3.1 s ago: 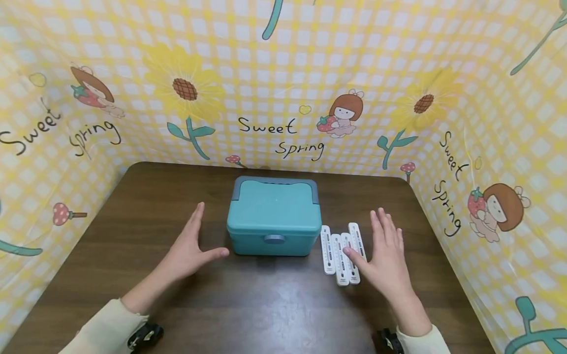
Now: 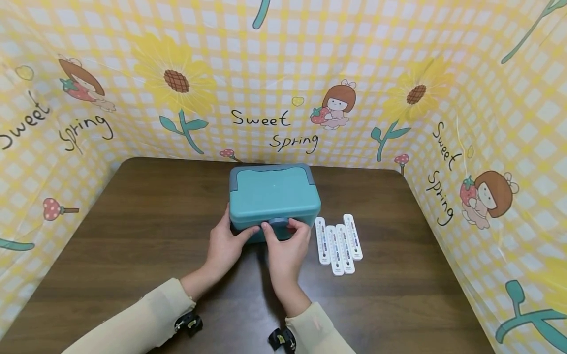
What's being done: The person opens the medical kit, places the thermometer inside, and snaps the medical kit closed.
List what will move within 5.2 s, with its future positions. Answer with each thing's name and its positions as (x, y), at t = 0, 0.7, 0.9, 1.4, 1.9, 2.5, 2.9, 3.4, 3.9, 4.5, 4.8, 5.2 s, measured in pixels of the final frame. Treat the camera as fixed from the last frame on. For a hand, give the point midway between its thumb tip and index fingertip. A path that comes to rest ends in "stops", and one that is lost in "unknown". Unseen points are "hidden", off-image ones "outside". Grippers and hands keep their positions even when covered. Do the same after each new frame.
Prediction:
right hand: (268, 221) (267, 222) (268, 222) (268, 223) (269, 223) (272, 226) (270, 230) (270, 232) (273, 234) (307, 227) (309, 218) (307, 213)

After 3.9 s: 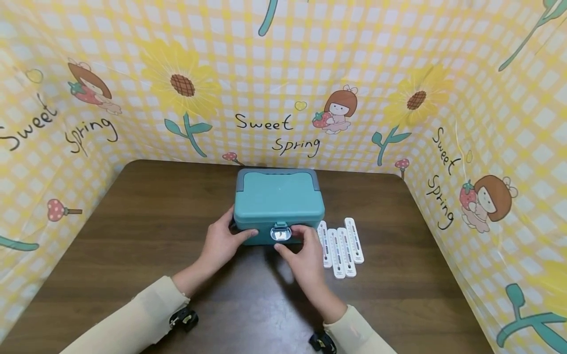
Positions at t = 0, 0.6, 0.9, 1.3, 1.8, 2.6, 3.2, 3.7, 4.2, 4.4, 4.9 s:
left hand: (241, 213) (233, 213) (229, 210) (231, 210) (231, 210) (230, 197) (231, 183) (232, 172) (231, 167) (231, 168) (233, 171)
right hand: (276, 236) (309, 229) (311, 221) (309, 216) (310, 214) (311, 203) (313, 189) (312, 177) (309, 171) stops

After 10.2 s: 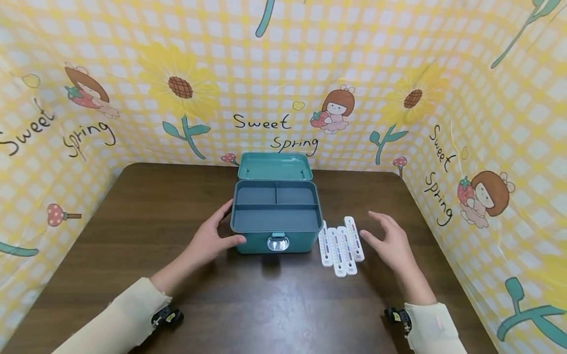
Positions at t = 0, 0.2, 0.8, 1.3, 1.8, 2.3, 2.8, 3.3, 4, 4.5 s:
white thermometer: (353, 238) (353, 238) (353, 238) (353, 238) (353, 238) (355, 238) (356, 237) (358, 235) (364, 220) (355, 212)
right hand: (354, 222) (356, 228) (356, 237) (352, 245) (349, 249) (349, 250) (347, 252) (355, 249) (363, 237) (359, 228)

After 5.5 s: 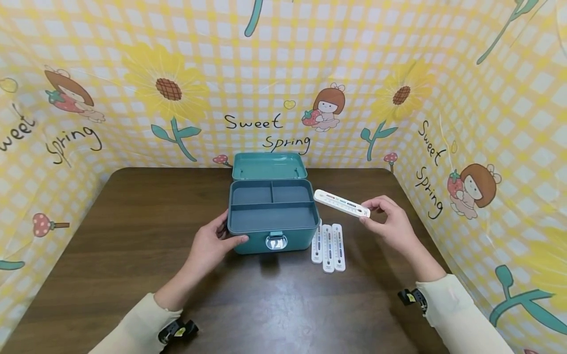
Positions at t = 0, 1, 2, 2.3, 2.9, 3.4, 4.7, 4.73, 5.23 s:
white thermometer: (342, 204) (319, 206) (300, 208) (297, 208) (284, 210) (274, 212) (260, 212) stops
right hand: (351, 213) (330, 207) (311, 207) (307, 206) (296, 211) (287, 213) (273, 213) stops

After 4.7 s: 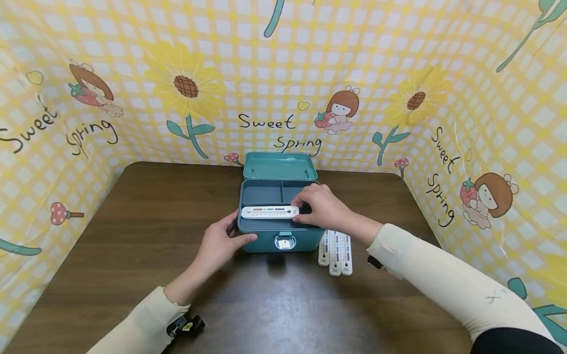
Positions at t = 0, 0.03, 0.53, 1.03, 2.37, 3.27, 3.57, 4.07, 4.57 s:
right hand: (283, 213) (284, 213) (285, 214) (285, 213) (330, 206) (344, 231) (343, 236) (340, 245) (337, 256)

